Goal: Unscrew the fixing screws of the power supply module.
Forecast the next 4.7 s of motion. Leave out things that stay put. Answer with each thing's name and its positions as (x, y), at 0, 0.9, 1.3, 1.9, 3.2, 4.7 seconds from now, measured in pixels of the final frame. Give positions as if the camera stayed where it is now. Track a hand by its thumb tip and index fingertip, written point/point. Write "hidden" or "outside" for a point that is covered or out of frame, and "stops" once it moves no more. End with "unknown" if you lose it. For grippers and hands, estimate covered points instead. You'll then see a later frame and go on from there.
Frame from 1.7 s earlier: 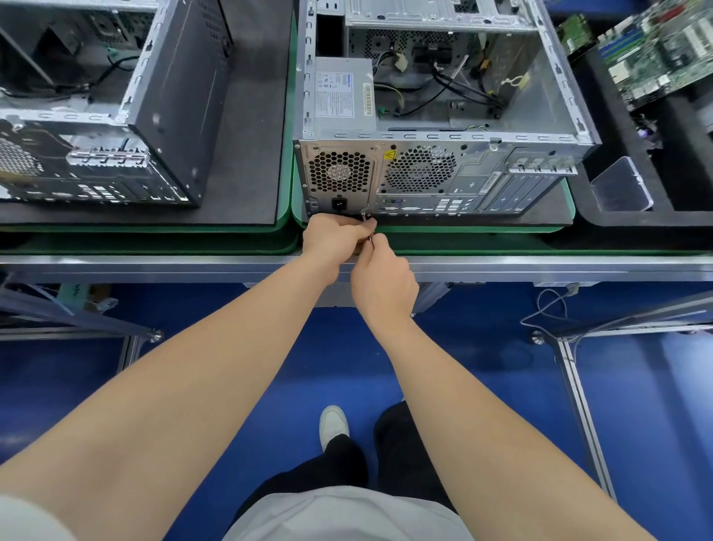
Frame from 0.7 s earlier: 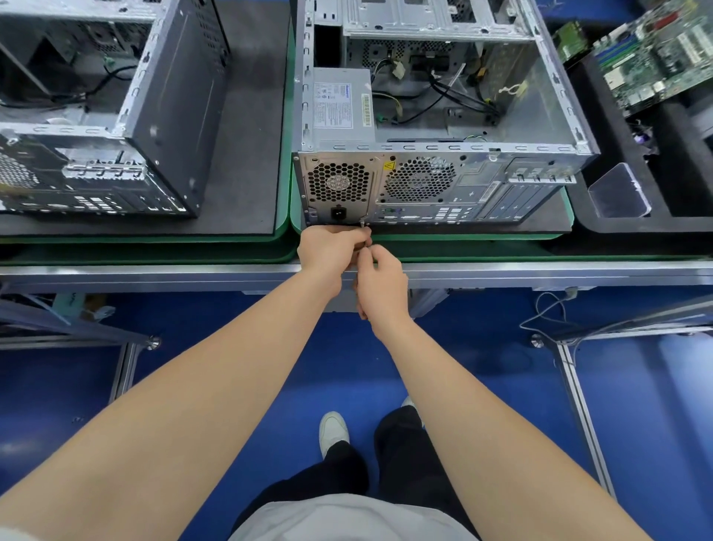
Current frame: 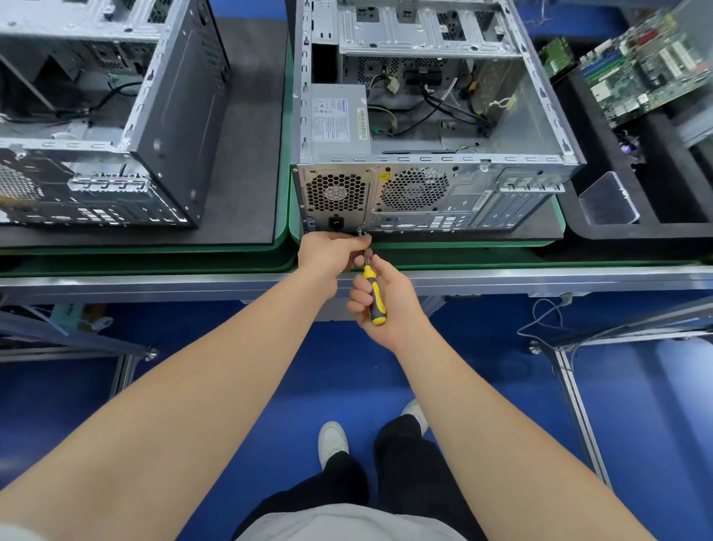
yellow and black screwdriver: (371, 279) (363, 255) (368, 280) (364, 252) hidden (369, 282)
right hand: (368, 255)/(353, 267) (365, 260)/(358, 279) (365, 255)/(351, 265) (366, 268)/(364, 277) (363, 264)/(365, 270) (363, 256)/(351, 275)

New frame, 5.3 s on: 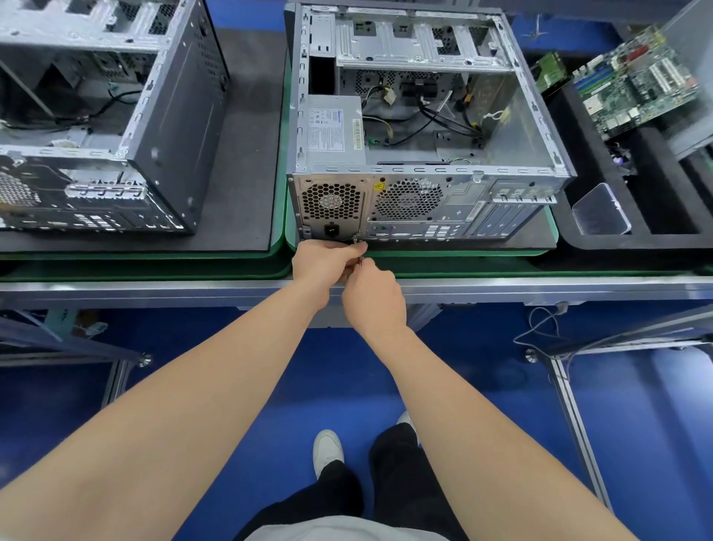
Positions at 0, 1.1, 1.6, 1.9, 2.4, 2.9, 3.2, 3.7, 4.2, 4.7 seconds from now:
yellow and black screwdriver: (361, 262) (364, 279) (365, 289) (360, 287) (361, 288) (361, 288) (361, 288) (356, 288) (362, 265) (371, 288)
right hand: (360, 277)/(360, 281) (362, 268)/(353, 283) (360, 263)/(347, 278) (355, 264)/(344, 273) (363, 267)/(351, 287) (359, 270)/(352, 281) (359, 264)/(340, 280) (357, 272)/(347, 289) (363, 269)/(364, 277) (365, 265)/(348, 280)

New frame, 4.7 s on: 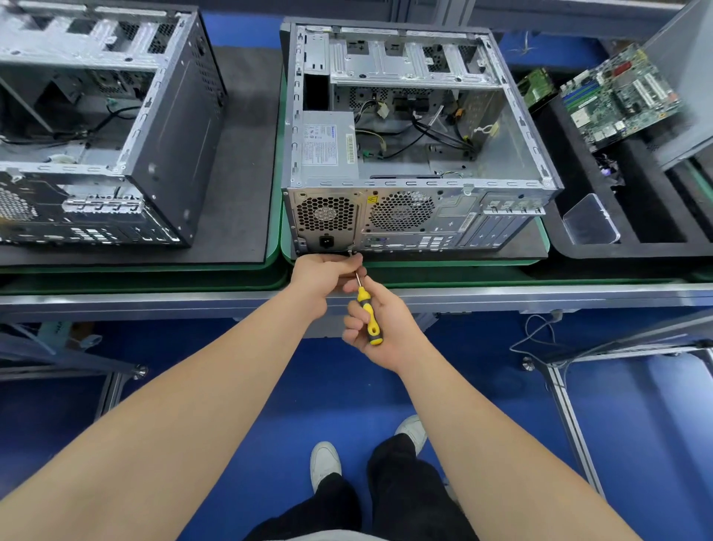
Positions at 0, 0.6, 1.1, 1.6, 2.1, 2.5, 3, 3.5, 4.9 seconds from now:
yellow and black screwdriver: (365, 299) (356, 284) (361, 297) (358, 297) (349, 303) (359, 295) (359, 299) (356, 302) (354, 301)

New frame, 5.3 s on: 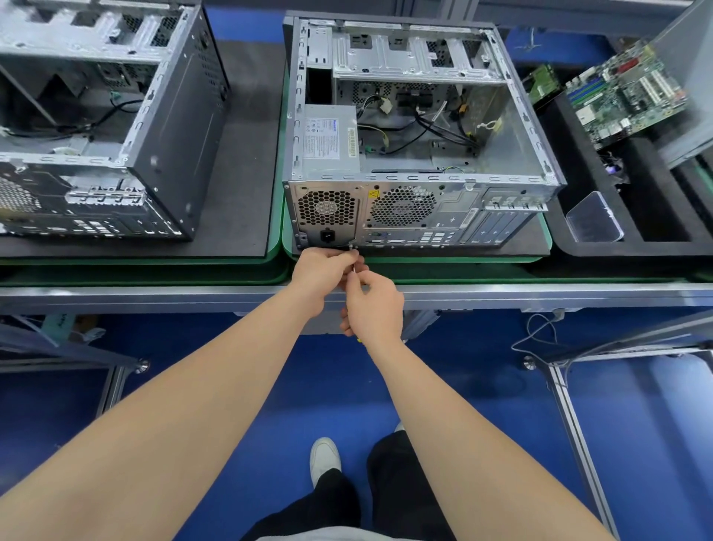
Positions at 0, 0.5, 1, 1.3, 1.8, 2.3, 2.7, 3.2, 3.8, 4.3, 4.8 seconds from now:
yellow and black screwdriver: (359, 284) (363, 290) (359, 293) (355, 295) (360, 292) (360, 290) (354, 293) (357, 297) (360, 300) (363, 303) (364, 305)
right hand: (356, 275)/(347, 296) (355, 276)/(361, 298) (357, 276)/(342, 283) (353, 277)/(341, 287) (358, 275)/(347, 293) (357, 276)/(357, 301) (349, 278)/(336, 282) (349, 282)/(335, 285) (354, 287)/(343, 292) (358, 291)/(347, 294) (361, 295)/(347, 295)

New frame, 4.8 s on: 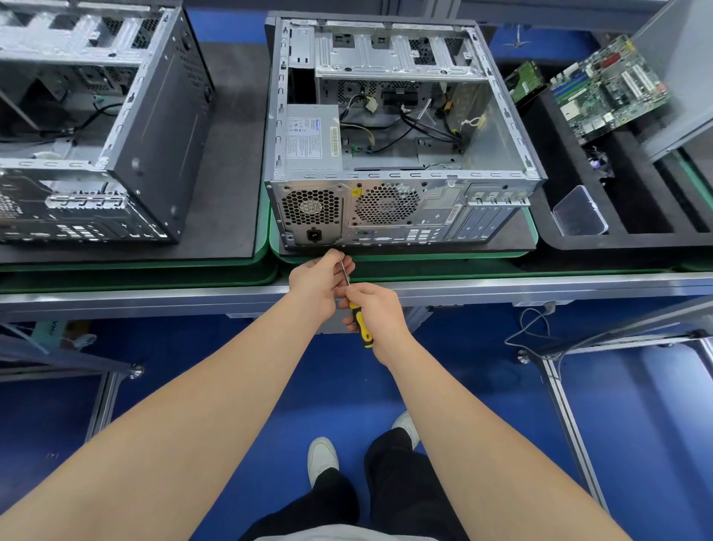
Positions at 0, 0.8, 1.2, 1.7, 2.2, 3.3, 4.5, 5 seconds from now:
yellow and black screwdriver: (353, 302) (452, 258) (544, 250) (594, 209) (587, 208) (573, 72) (375, 106) (356, 118)
left hand: (342, 255)/(341, 257) (452, 255)/(448, 254) (544, 241)/(535, 238) (588, 194)/(585, 197) (563, 197)/(569, 194) (564, 88)/(568, 74) (306, 130)/(266, 97) (300, 137)/(270, 81)
right hand: (350, 292)/(336, 293) (453, 262)/(445, 264) (545, 243)/(537, 244) (600, 201)/(588, 206) (600, 195)/(583, 206) (576, 70)/(557, 86) (356, 116)/(356, 118) (353, 93)/(334, 100)

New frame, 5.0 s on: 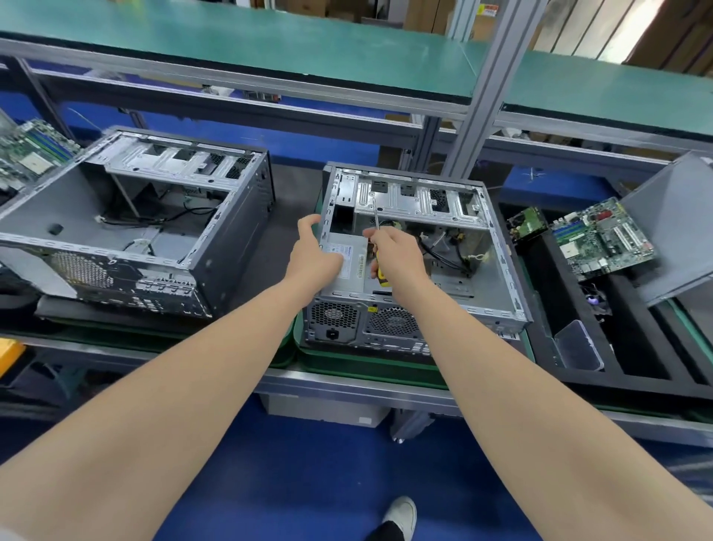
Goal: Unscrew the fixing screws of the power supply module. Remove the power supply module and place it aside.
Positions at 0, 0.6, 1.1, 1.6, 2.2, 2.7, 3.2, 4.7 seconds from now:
yellow and black screwdriver: (380, 252) (347, 227) (279, 216) (267, 286) (253, 308) (267, 286) stops
left hand: (334, 261)/(320, 219) (342, 215)/(346, 223) (272, 224)/(279, 209) (255, 284)/(272, 282) (274, 249)/(285, 253) (344, 244)/(317, 224) (348, 237)/(321, 225) (351, 233)/(313, 231)
right hand: (380, 236)/(365, 238) (346, 214)/(356, 214) (282, 220)/(277, 216) (263, 263)/(250, 281) (270, 211)/(262, 220) (349, 224)/(354, 255) (347, 222)/(362, 242) (350, 225)/(360, 239)

